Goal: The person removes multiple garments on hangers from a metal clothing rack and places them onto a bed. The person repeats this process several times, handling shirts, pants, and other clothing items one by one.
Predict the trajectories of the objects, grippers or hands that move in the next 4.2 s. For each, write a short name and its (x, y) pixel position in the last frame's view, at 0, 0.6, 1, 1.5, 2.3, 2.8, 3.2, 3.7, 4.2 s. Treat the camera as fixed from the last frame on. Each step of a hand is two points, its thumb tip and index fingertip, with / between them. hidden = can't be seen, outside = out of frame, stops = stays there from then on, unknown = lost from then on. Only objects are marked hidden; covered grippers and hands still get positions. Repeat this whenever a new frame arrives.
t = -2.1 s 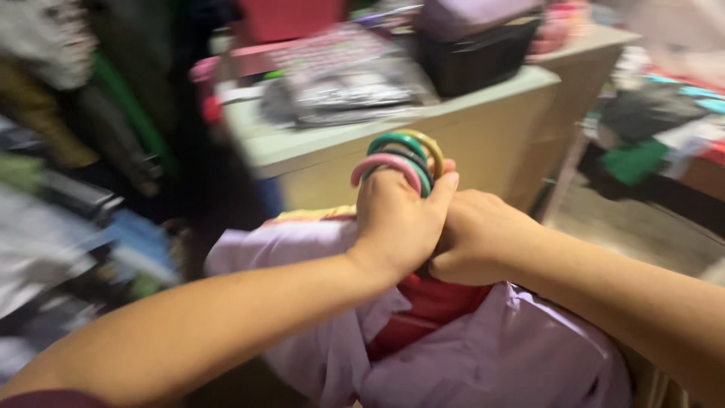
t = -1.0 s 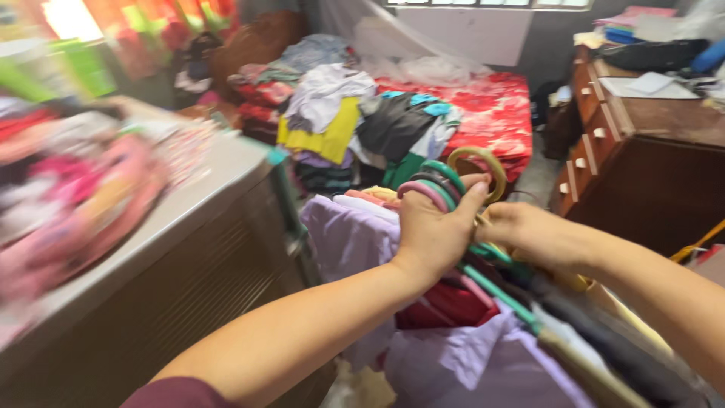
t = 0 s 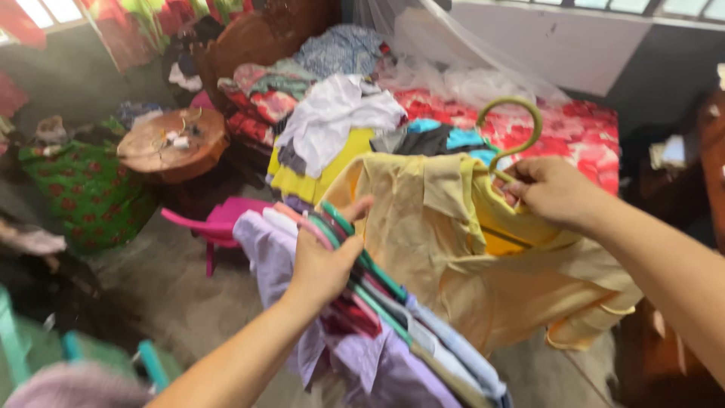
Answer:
bunch of clothes on hangers with lavender shirt: (362, 323) (394, 168) (390, 140) (440, 99) (450, 98) (464, 105) (485, 117) (524, 117) (533, 114)
yellow polo shirt on hanger: (476, 261) (444, 182) (443, 165) (461, 146) (456, 137) stops
pale blue shirt with blue collar on hanger: (453, 346) (440, 213) (437, 192) (470, 146) (456, 159) (482, 158) (520, 180) (575, 204) (547, 195)
coral and maroon garment on hanger: hidden hidden hidden hidden (443, 89) (462, 96) (441, 72) (524, 108) (531, 106)
olive brown top on green hanger: (447, 374) (443, 185) (431, 151) (471, 104) (478, 108) (505, 113) (534, 122) (578, 126) (576, 121)
left hand: (360, 237)/(367, 201) (377, 117)/(381, 119) (378, 102)/(380, 104) (433, 67)/(429, 70) (435, 75)/(437, 83) (457, 76)/(455, 80) (476, 78)/(475, 84) (510, 79)/(507, 86) (517, 83)/(507, 88)
right hand: (504, 190)/(496, 188) (445, 119)/(441, 118) (448, 93)/(444, 97) (468, 93)/(469, 88) (472, 98)/(474, 108) (508, 98)/(507, 106) (558, 116)/(558, 122) (618, 135)/(612, 144) (548, 129)/(538, 133)

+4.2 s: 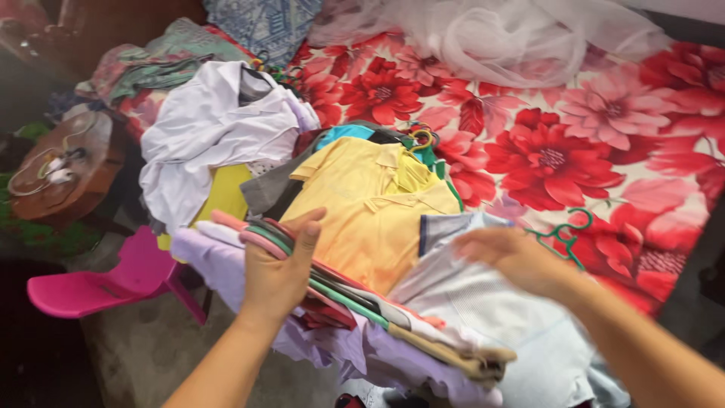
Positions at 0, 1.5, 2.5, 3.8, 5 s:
bunch of clothes on hangers with lavender shirt: (334, 323) (166, 303) (102, 289) outside (94, 177)
coral and maroon garment on hanger: (351, 283) (297, 212) (261, 198) (131, 70) (119, 106)
white T-shirt on black hanger: hidden (240, 310) (147, 281) (25, 238) (129, 145)
olive brown top on green hanger: (447, 351) (205, 348) (149, 326) hidden (158, 184)
left hand: (317, 227)/(319, 214) (143, 209)/(162, 210) (79, 220)/(94, 217) outside (83, 92)/(98, 75)
right hand: (468, 252)/(456, 246) (345, 139)/(357, 156) (329, 100)/(348, 135) outside (164, 174)/(172, 180)

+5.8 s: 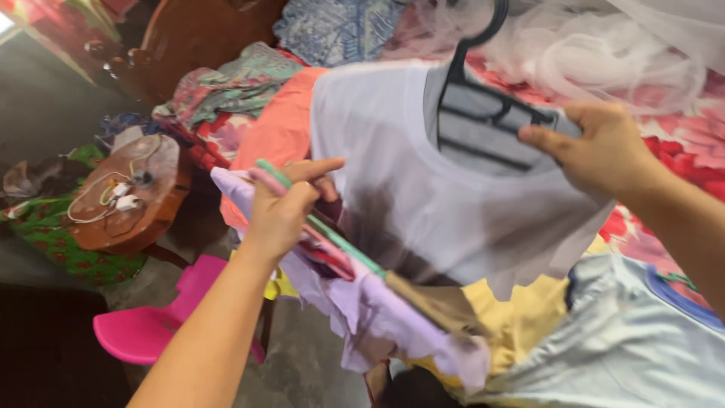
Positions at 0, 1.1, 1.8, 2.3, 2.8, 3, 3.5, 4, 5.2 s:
bunch of clothes on hangers with lavender shirt: (346, 289) (410, 329) (362, 370) (268, 389) outside outside outside (472, 291) (414, 326)
white T-shirt on black hanger: (453, 181) (480, 204) (458, 216) (507, 174) (474, 247) (423, 373) (463, 329) (624, 237) (624, 237)
olive brown top on green hanger: (436, 306) (534, 353) (441, 398) (351, 402) outside outside outside hidden (524, 242)
left hand: (309, 191)/(336, 166) (417, 263)/(430, 249) (339, 320)/(375, 287) (212, 305)/(249, 246) (167, 397)/(203, 329) outside/(161, 365) outside/(224, 322) (447, 199)/(472, 165) (356, 287)/(396, 255)
right hand: (525, 137)/(544, 147) (537, 129)/(567, 123) (542, 168)/(571, 167) outside/(610, 18) (595, 48)/(594, 72) (507, 169)/(529, 205) (582, 175)/(583, 199) (539, 238)/(513, 227) (553, 191)/(554, 196)

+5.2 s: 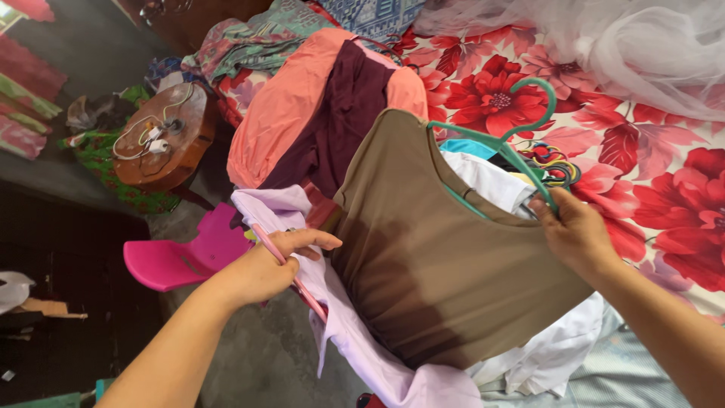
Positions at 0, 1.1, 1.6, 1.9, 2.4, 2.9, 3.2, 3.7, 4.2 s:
bunch of clothes on hangers with lavender shirt: (334, 317) (282, 400) outside outside (523, 314) (488, 288) (448, 295) (387, 274) (252, 228)
olive brown top on green hanger: (447, 261) outside outside outside outside outside outside outside hidden
left hand: (286, 270)/(335, 245) (257, 312)/(313, 287) (414, 350)/(504, 367) (468, 247)/(531, 252) (589, 181)/(628, 182) (531, 161)/(541, 153) (480, 162)/(469, 166) (450, 120)/(409, 147) (193, 75)/(207, 73)
right hand: (534, 204)/(538, 209) (700, 321)/(689, 325) unknown

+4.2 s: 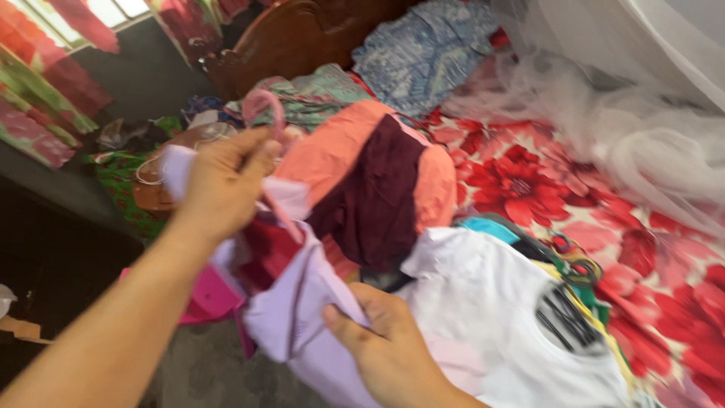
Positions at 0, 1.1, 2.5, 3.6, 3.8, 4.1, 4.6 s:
bunch of clothes on hangers with lavender shirt: (300, 295) (349, 193) hidden hidden hidden hidden hidden
left hand: (275, 142)/(285, 139) (271, 185)/(257, 146) unknown
right hand: (325, 312)/(321, 316) (442, 130)/(457, 129) unknown

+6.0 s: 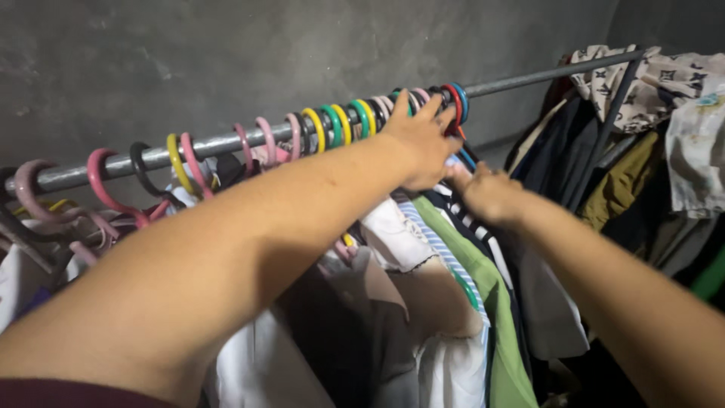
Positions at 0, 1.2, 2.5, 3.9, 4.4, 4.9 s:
bunch of clothes on hangers with grey-white top: (527, 272) (507, 209) outside hidden hidden hidden
left hand: (443, 176)/(455, 144) (443, 195)/(444, 165) outside unknown
right hand: (455, 170)/(484, 168) (449, 160)/(467, 159) outside unknown

